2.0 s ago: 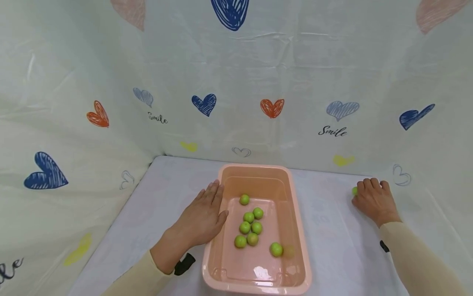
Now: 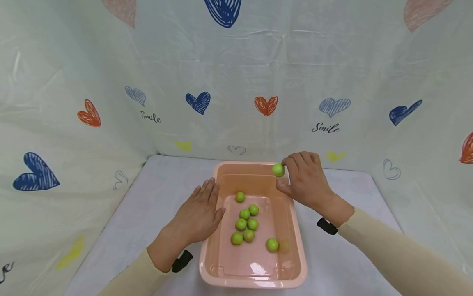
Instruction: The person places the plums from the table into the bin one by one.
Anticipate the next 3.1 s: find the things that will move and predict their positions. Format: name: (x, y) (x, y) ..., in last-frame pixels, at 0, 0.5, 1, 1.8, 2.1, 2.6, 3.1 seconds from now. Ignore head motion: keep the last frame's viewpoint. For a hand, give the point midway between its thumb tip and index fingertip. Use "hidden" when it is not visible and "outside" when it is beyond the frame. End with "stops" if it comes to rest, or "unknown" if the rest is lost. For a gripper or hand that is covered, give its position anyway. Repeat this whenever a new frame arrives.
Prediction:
green plum: (279, 170) (265, 190) (266, 198) (257, 198) (253, 198) stops
pink plastic bin: (253, 224) (253, 224) (253, 224) (253, 224) (253, 224) (253, 224) (259, 213)
right hand: (283, 172) (268, 193) (269, 201) (270, 201) (273, 194) (284, 194) (290, 186)

